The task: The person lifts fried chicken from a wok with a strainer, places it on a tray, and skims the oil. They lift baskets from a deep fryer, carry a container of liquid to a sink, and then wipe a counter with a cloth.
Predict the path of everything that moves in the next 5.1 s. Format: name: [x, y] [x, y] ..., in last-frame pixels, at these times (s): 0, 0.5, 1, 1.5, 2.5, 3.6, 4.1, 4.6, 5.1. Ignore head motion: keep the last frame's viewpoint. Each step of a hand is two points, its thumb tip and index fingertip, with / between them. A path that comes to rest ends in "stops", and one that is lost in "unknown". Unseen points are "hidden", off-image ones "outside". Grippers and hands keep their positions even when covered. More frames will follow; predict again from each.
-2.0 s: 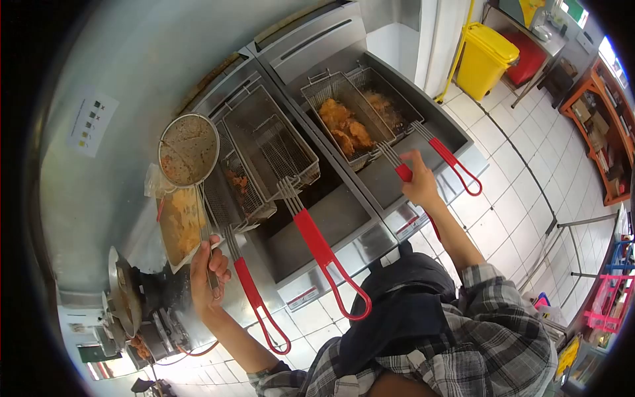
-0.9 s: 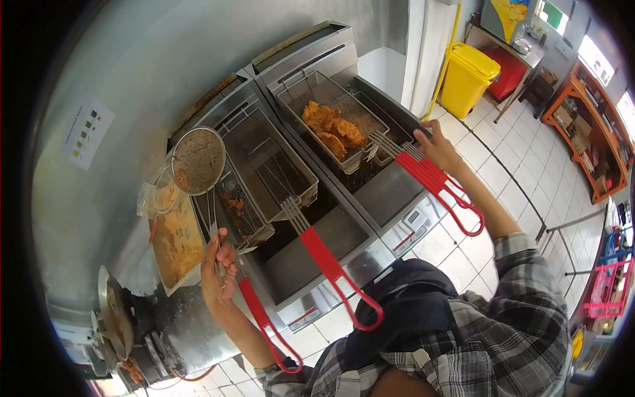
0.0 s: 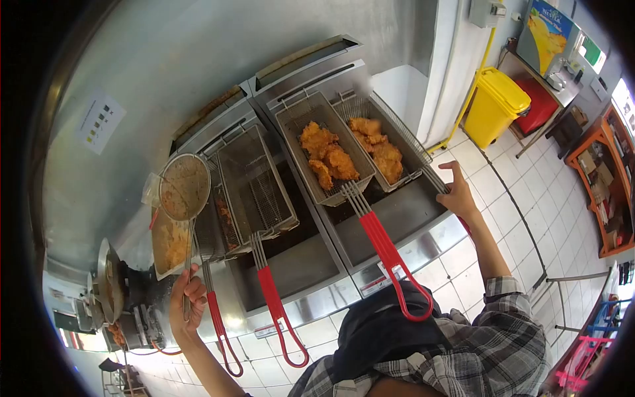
round wire mesh skimmer: [185, 191] [181, 196] [189, 197] [191, 215] [197, 237] [110, 331] [97, 315] [91, 272] [107, 283]
red-handled fryer basket with chicken: [380, 142] [370, 121] [371, 126] [371, 126] [371, 126] [371, 126] hidden hidden hidden
left hand: [180, 268]/[194, 263] [182, 271]/[196, 268] [182, 268]/[195, 262] [182, 285]/[196, 278] [189, 300]/[203, 292] [119, 333]/[122, 326] [110, 318]/[112, 315] [117, 345]/[126, 338] outside
right hand: [443, 190]/[445, 165] [438, 168]/[442, 136] [478, 206]/[497, 192] [397, 274]/[393, 265] [401, 274]/[392, 264] [180, 370]/[179, 367] [106, 325]/[103, 310] [103, 277]/[97, 269] [107, 284]/[109, 280]

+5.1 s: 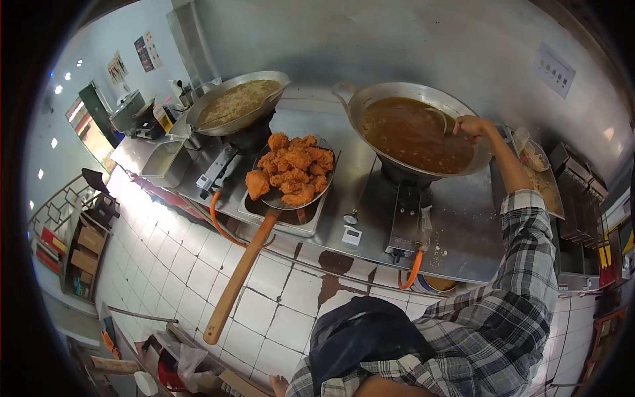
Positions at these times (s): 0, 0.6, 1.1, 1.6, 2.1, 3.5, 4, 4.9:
round wire mesh skimmer: [435, 122] [395, 125] [389, 127] [399, 142] [331, 117] [393, 74] [461, 126] [392, 140]
large wooden-handled strainer of fried chicken: [291, 174] [291, 174] [291, 174] [291, 174] [292, 174] [299, 167] stops
piece of fried chicken: hidden [377, 120] [374, 134] [376, 136] [309, 120] hidden hidden hidden
left hand: [273, 370]/[276, 369] [299, 334]/[301, 333] [296, 346]/[301, 346] [257, 306]/[241, 271] [247, 281]/[247, 279] [247, 278]/[247, 278] [239, 277]/[239, 276] [243, 275]/[242, 274]
right hand: [462, 128]/[458, 128] [454, 131]/[439, 130] [443, 154]/[429, 145] [468, 156]/[450, 144] [406, 125]/[387, 114] [456, 112]/[451, 105] [480, 136]/[483, 129] [456, 150]/[451, 151]

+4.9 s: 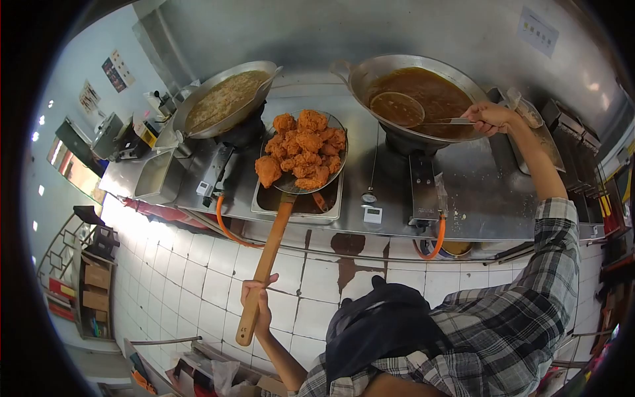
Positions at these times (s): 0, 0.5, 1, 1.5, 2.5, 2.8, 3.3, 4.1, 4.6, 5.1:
round wire mesh skimmer: [400, 111] [416, 115] [425, 116] [428, 122] [426, 127] [423, 123] [429, 106] [344, 119] [292, 211] [289, 213]
left hand: [263, 285]/[261, 283] [269, 284]/[267, 280] [267, 279]/[265, 277] [236, 268]/[236, 267] [212, 244]/[211, 240] [209, 238]/[207, 235] [209, 233]/[207, 231] [206, 226]/[204, 225] [206, 222]/[204, 220] [206, 222]/[204, 219]
right hand: [468, 115]/[463, 116] [489, 133]/[482, 135] [499, 151]/[486, 142] [501, 134]/[492, 131] [497, 144]/[491, 134] [492, 142]/[486, 132] [493, 130]/[489, 120] [432, 149]/[428, 129] [353, 235]/[347, 223] [356, 242]/[346, 220]

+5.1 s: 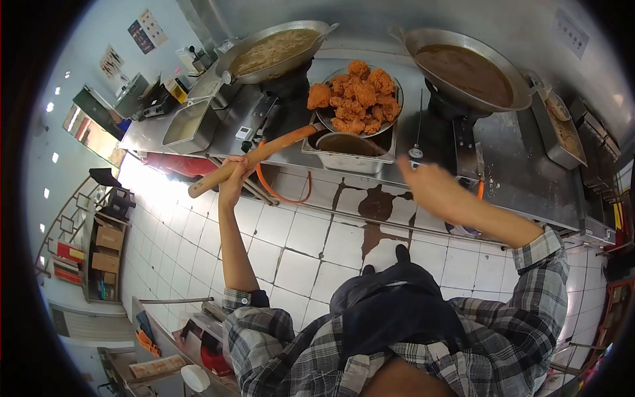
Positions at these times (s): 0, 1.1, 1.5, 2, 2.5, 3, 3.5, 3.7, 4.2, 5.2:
round wire mesh skimmer: [347, 146] [422, 24] hidden hidden hidden [450, 63] [454, 73] [461, 76] [489, 74] [478, 88]
large wooden-handled strainer of fried chicken: [357, 101] [355, 103] [356, 103] [361, 108] [354, 110] [348, 112] [351, 109] stops
right hand: [415, 183]/[407, 159] [499, 87]/[497, 92] [508, 73]/[493, 63] [392, 62]/[383, 59] unknown

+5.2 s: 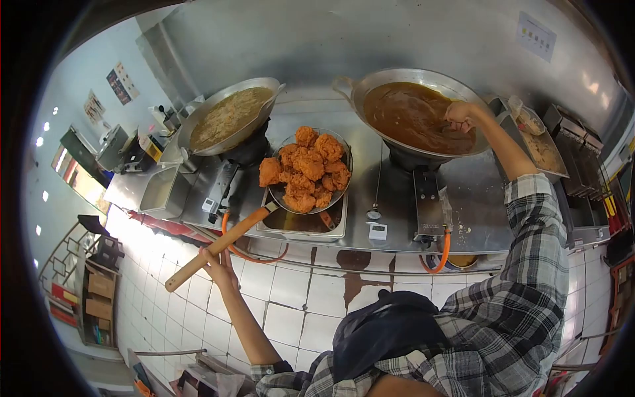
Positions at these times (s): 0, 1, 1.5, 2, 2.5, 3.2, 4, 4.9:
round wire mesh skimmer: [437, 127] [407, 127] [421, 128] [431, 132] [436, 131] [451, 93] [453, 100] [452, 98]
right hand: [447, 114]/[448, 116] [471, 146]/[460, 141] [486, 161]/[476, 153] [502, 134]/[489, 132] [507, 108]/[498, 114] [505, 101]/[497, 104] [500, 108]/[494, 111] [492, 120]/[484, 115]

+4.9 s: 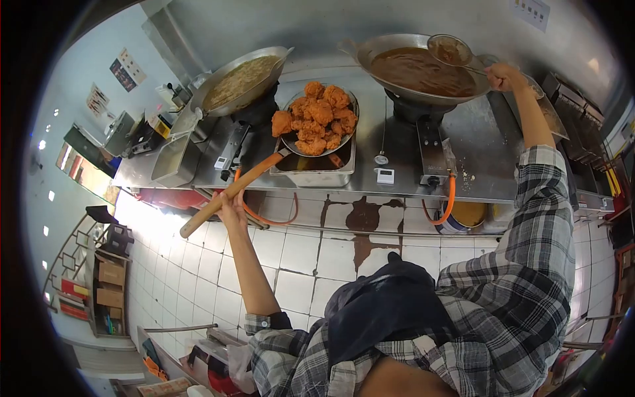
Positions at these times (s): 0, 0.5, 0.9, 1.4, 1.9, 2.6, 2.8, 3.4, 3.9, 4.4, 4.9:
round wire mesh skimmer: [451, 52] [385, 58] [308, 145] [311, 156] [316, 127] [307, 161] [312, 161] [318, 163] stops
long-stem dial thermometer: [383, 141] [383, 141] [383, 141] [383, 141] [383, 141] [383, 141] [383, 141] [383, 149] [420, 140] [457, 84] [444, 90]
left hand: [223, 189]/[215, 187] [227, 188]/[218, 187] [225, 186]/[218, 185] [226, 186]/[219, 184] [227, 188]/[223, 186] [224, 194]/[221, 192] [223, 193]/[220, 193] [217, 201]/[216, 199] [331, 301]/[330, 304] [319, 274]/[319, 277] [341, 323]/[342, 327]
right hand: [490, 70]/[483, 66] [454, 75]/[446, 74] [383, 155]/[367, 141] [374, 165]/[350, 146] [390, 115]/[383, 109] [370, 119]/[375, 124] [340, 128]/[348, 131] [382, 160]/[381, 149] [461, 151]/[463, 122] [483, 105]/[480, 78] [459, 96]/[453, 78]

